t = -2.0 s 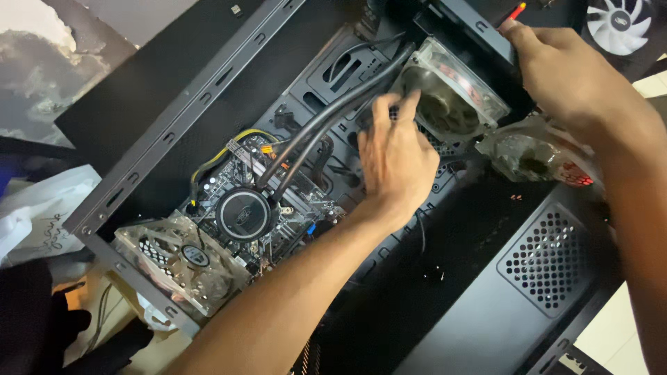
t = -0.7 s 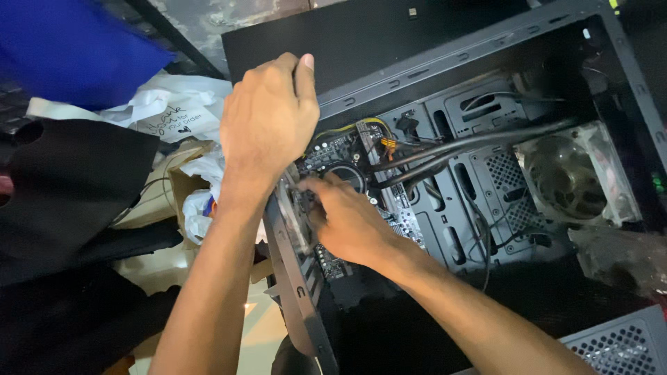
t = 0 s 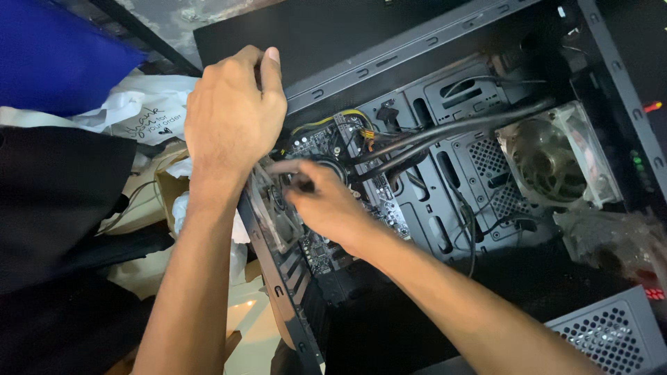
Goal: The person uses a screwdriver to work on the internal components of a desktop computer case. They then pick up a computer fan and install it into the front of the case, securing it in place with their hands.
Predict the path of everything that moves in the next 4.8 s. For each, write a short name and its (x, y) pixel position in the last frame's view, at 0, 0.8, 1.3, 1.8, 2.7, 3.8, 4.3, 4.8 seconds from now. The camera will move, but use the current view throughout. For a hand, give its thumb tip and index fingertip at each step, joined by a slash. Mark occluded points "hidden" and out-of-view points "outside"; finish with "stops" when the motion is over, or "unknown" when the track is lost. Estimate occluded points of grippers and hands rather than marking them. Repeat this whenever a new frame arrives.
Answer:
open black computer case: (448, 198) (454, 202) (427, 218) (435, 217) (446, 248) (446, 248) (440, 240) (438, 230)
left hand: (269, 54)/(266, 84) (271, 52)/(265, 74) (270, 50)/(262, 88) (271, 51)/(265, 81) outside outside/(525, 180) (650, 226)/(542, 163) (656, 230)/(541, 163)
right hand: (289, 198)/(267, 168) (318, 187)/(303, 166) (550, 205)/(563, 146) (526, 202)/(557, 148) outside outside (622, 159)/(623, 119) (641, 136)/(622, 106)

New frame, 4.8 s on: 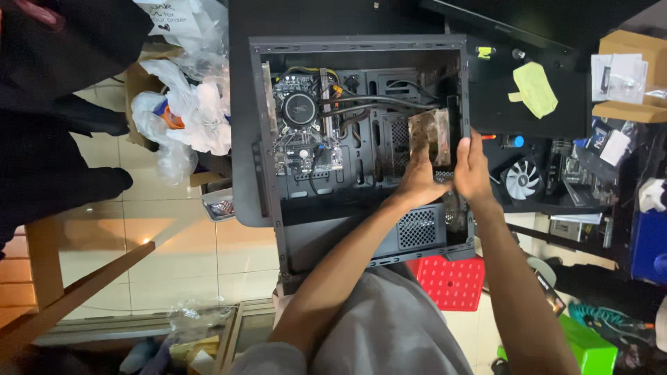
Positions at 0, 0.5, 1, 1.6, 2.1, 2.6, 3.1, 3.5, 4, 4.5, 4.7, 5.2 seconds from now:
left hand: (457, 181)/(426, 141) (449, 182)/(432, 162) (437, 184)/(432, 195) (419, 175)/(429, 179) (437, 177)/(425, 170) (304, 119)/(264, 108) (275, 116)/(251, 99) (274, 115)/(250, 101) stops
right hand: (466, 136)/(466, 122) (464, 136)/(471, 129) (461, 132)/(468, 128) (453, 143)/(461, 134) (458, 140)/(461, 130) (455, 139)/(460, 130) (455, 136)/(468, 131) (420, 139)/(434, 136) (420, 133)/(433, 134) (425, 131)/(432, 130) (434, 127)/(438, 124) (422, 134)/(432, 131)

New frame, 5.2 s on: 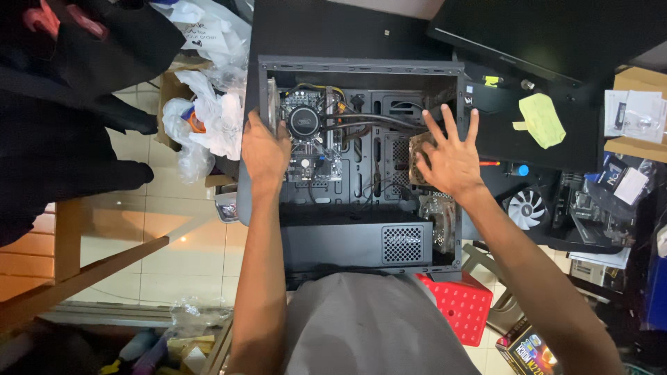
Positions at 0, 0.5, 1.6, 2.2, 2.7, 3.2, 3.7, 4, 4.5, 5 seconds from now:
right hand: (416, 152)/(427, 150) (409, 148)/(426, 148) (421, 136)/(429, 140) (425, 159)/(425, 158) (426, 154)/(427, 149) (428, 153)/(427, 153) (427, 159)/(428, 160) (427, 165)/(429, 162) (426, 176)/(427, 169) (421, 164)/(429, 159)

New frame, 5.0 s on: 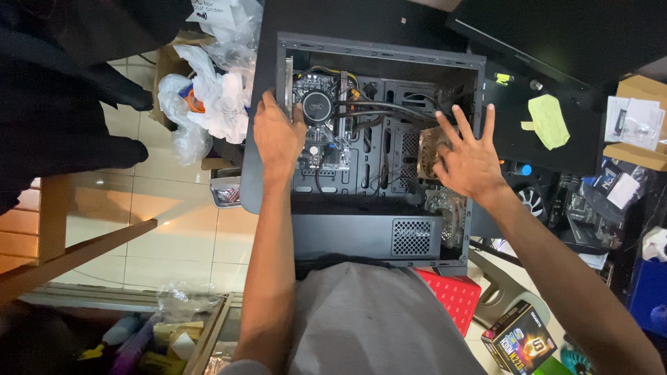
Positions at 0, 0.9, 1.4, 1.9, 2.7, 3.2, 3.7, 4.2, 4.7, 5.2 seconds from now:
left hand: (295, 108)/(274, 95) (295, 106)/(272, 93) (296, 106)/(272, 94) (295, 106)/(274, 95) (296, 106)/(273, 95) (296, 106)/(274, 95) (295, 107)/(273, 95) (351, 117)/(339, 93) (407, 174)/(406, 156) (397, 175)/(392, 159)
right hand: (437, 157)/(444, 152) (434, 173)/(441, 170) (429, 177)/(437, 174) (422, 173)/(430, 162) (423, 159)/(430, 140) (421, 163)/(437, 145) (421, 177)/(436, 171) (513, 218)/(540, 209) (499, 222)/(531, 218) (501, 222)/(526, 219)

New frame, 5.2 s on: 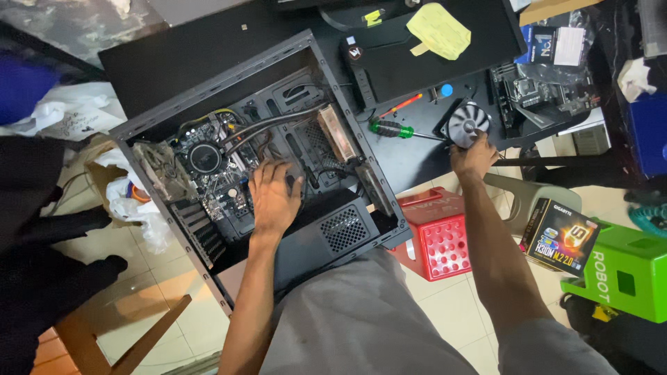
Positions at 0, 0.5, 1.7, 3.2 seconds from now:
left hand: (301, 180)/(291, 167) (304, 193)/(300, 179) (319, 182)/(320, 165) (431, 164)/(436, 154)
right hand: (456, 149)/(478, 133) (431, 113)/(451, 91) (407, 128)/(417, 114) (427, 101)/(427, 86)

